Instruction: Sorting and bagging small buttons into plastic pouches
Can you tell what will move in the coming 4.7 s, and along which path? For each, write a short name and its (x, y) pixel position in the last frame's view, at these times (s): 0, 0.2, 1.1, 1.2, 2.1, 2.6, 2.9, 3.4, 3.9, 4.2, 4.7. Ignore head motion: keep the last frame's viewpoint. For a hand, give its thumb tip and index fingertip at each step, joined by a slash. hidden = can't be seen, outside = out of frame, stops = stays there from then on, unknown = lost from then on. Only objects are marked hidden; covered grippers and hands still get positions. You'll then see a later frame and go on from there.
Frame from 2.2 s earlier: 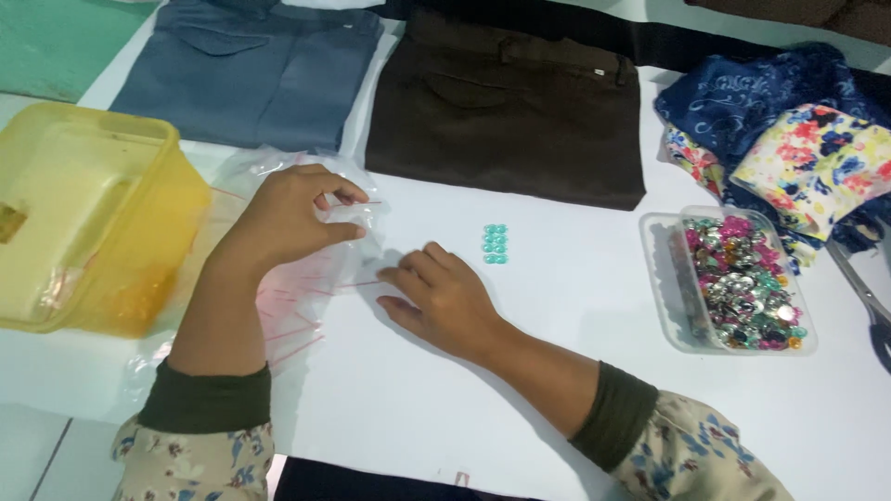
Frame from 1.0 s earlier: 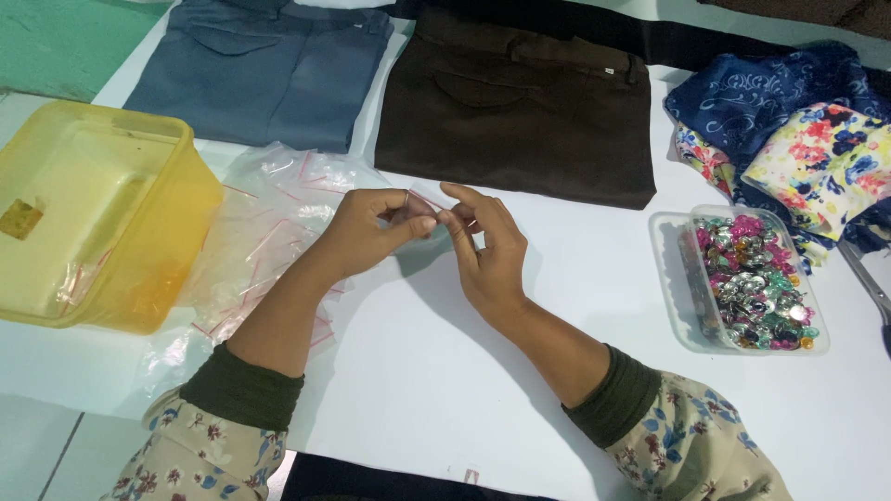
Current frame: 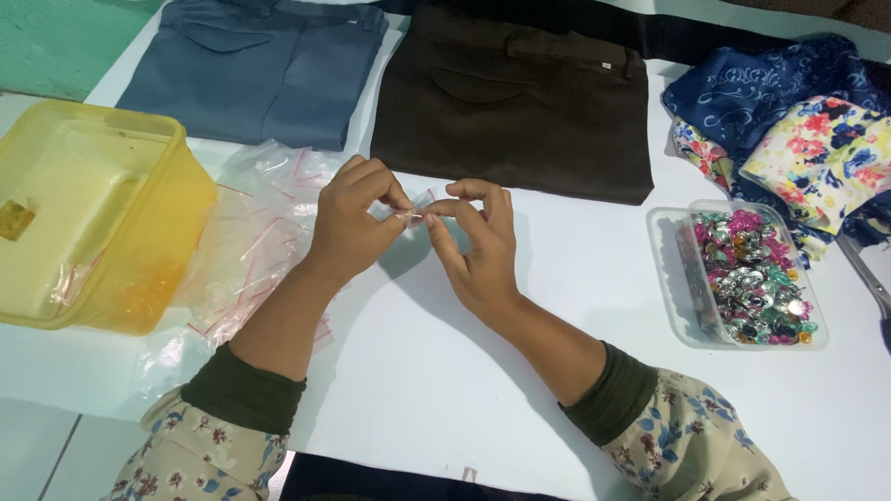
small clear zip pouch: (416, 223) (419, 223) (416, 227) (415, 228) (440, 233) (438, 234) (435, 233) (430, 235) (438, 233) stops
turquoise button: (495, 256) (495, 256) (495, 256) (495, 256) (495, 256) (495, 254) (475, 225) (451, 227) hidden hidden hidden
left hand: (409, 204)/(406, 211) (408, 214)/(408, 219) (419, 238)/(441, 201) (419, 238)/(440, 206) (456, 252)/(454, 209) (459, 254)/(455, 208) (462, 255)/(452, 207) (465, 257)/(449, 215) (461, 255)/(455, 211) stops
right hand: (432, 217)/(430, 216) (427, 220)/(424, 213) (421, 228)/(430, 210) (420, 229)/(428, 215) (513, 254)/(506, 252) (503, 254)/(499, 247) (486, 235)/(486, 224) (464, 233)/(456, 220) (503, 235)/(502, 235) (507, 242)/(506, 238) (501, 246)/(500, 243)

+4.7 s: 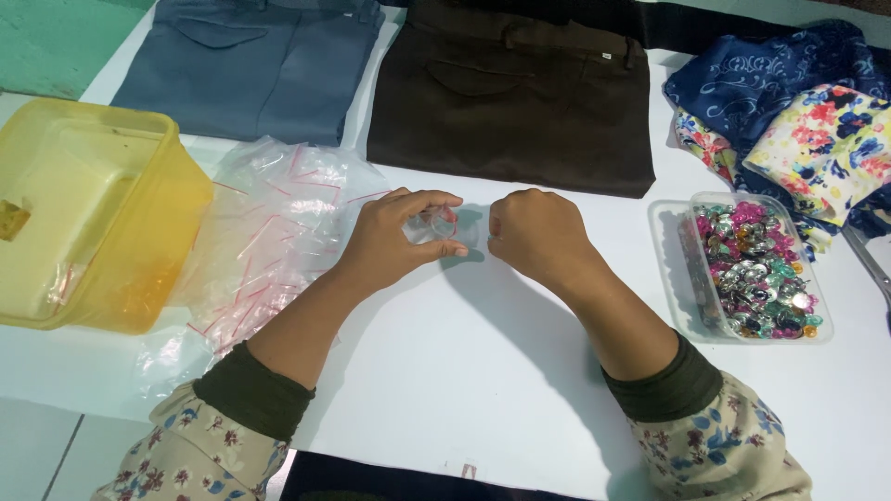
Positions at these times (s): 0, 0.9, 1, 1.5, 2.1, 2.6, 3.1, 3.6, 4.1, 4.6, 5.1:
turquoise button: (479, 232) (451, 219) (450, 218) hidden hidden hidden hidden hidden hidden hidden hidden
turquoise button: hidden hidden hidden (496, 229) (498, 231) (500, 233) (481, 211) (452, 209) hidden hidden hidden
turquoise button: hidden hidden hidden hidden hidden hidden hidden hidden (502, 221) (501, 219) (454, 208)
right hand: (503, 239)/(502, 236) (460, 231)/(460, 221) (459, 228)/(459, 217) (499, 206)/(502, 202) (502, 219)/(504, 217) (509, 231)/(508, 228) (488, 213)/(491, 204) (456, 217)/(456, 203) (511, 217)/(505, 207) (508, 223)/(505, 216) (457, 217)/(460, 204)

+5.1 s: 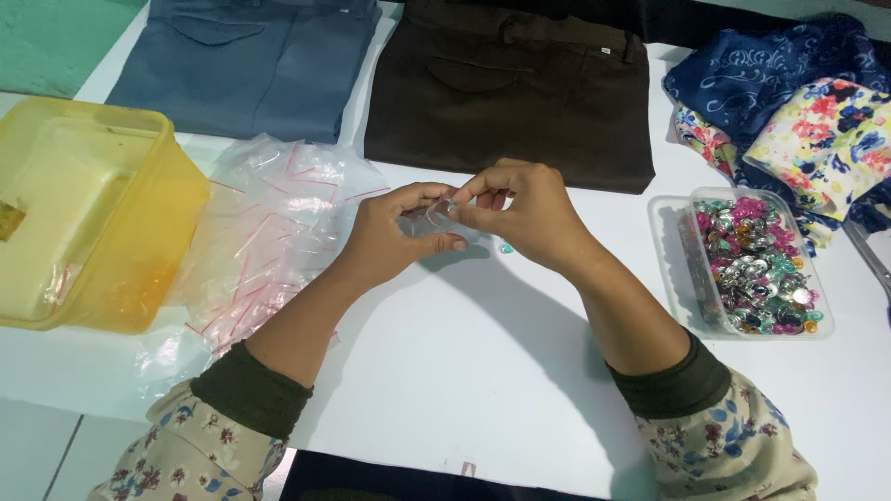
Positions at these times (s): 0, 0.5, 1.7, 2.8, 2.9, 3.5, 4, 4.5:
turquoise button: hidden (510, 218) (451, 197) hidden hidden hidden hidden hidden
turquoise button: (510, 229) (510, 229) hidden (515, 229) (513, 229) (478, 192) (447, 201) hidden
right hand: (454, 216)/(457, 202) (501, 199)/(500, 188) (459, 210)/(451, 190) (528, 235)/(515, 226) (529, 238)/(517, 228) (486, 201)/(478, 184) (461, 212)/(452, 197) (522, 233)/(507, 230)

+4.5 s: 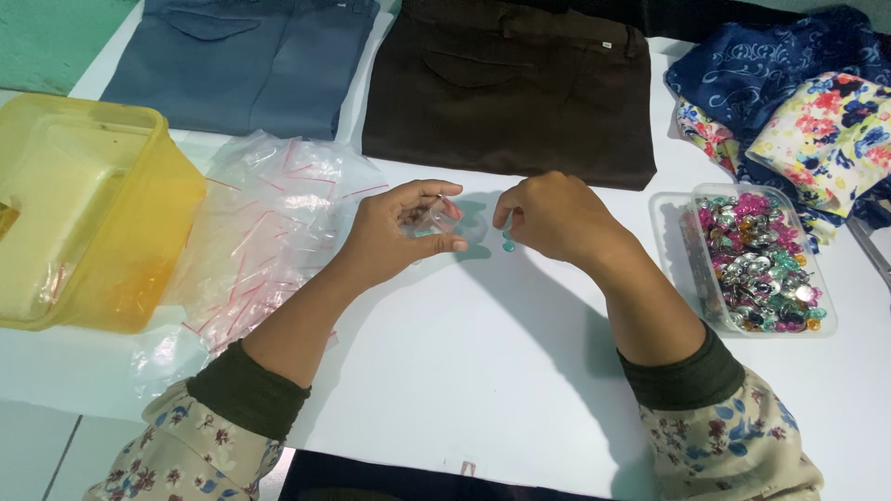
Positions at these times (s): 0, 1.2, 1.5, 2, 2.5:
turquoise button: (507, 234) (450, 208) hidden hidden hidden
turquoise button: (508, 246) (508, 246) (508, 246) (485, 225) (460, 201)
right hand: (522, 231)/(508, 228) (462, 221)/(454, 205) (482, 206)/(477, 193) (515, 256)/(511, 247) (464, 217)/(465, 197)

